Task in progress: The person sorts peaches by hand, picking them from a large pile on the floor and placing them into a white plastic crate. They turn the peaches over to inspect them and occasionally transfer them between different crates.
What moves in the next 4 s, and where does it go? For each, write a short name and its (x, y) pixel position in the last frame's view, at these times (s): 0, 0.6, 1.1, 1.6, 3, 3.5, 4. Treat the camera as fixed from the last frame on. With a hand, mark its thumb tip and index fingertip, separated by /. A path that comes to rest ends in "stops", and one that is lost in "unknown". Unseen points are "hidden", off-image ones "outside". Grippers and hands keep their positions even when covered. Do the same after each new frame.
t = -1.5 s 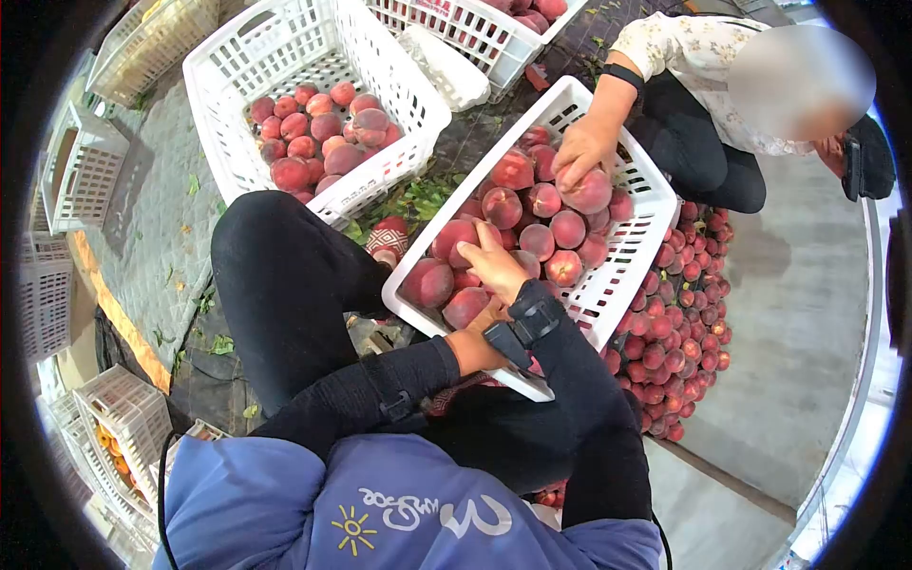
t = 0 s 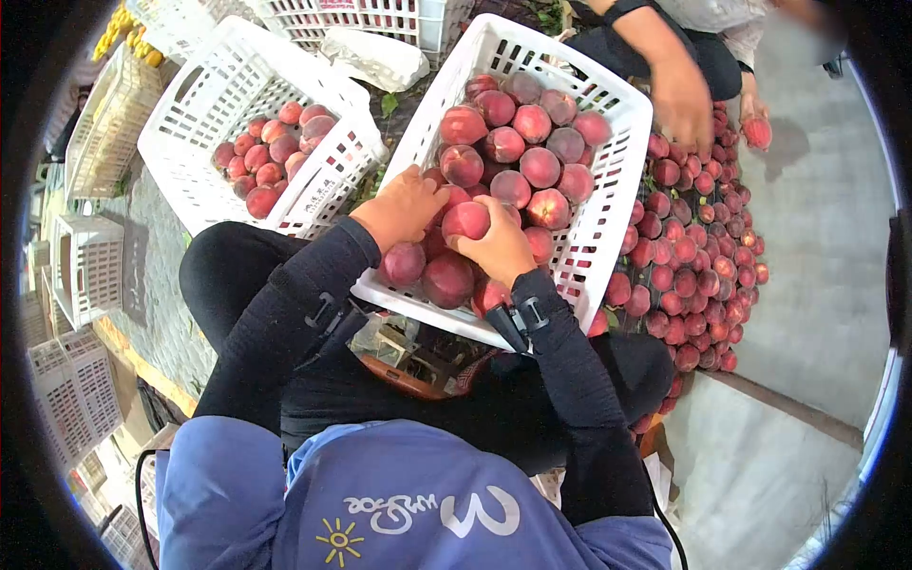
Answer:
large pink-red peach: hidden hidden hidden (516, 211) (517, 254) stops
red peach: hidden hidden hidden hidden (612, 295) (586, 294) (707, 241)
left hand: (417, 230)/(444, 193) (427, 236)/(450, 195) (461, 252)/(481, 204) (468, 250)/(481, 204) (494, 293)/(523, 236) stops
right hand: (451, 243)/(479, 197) (459, 243)/(479, 203) (558, 204)/(562, 178) (535, 178)/(523, 171) (650, 296)/(657, 276) (584, 287)/(596, 284) (725, 249)/(708, 210)

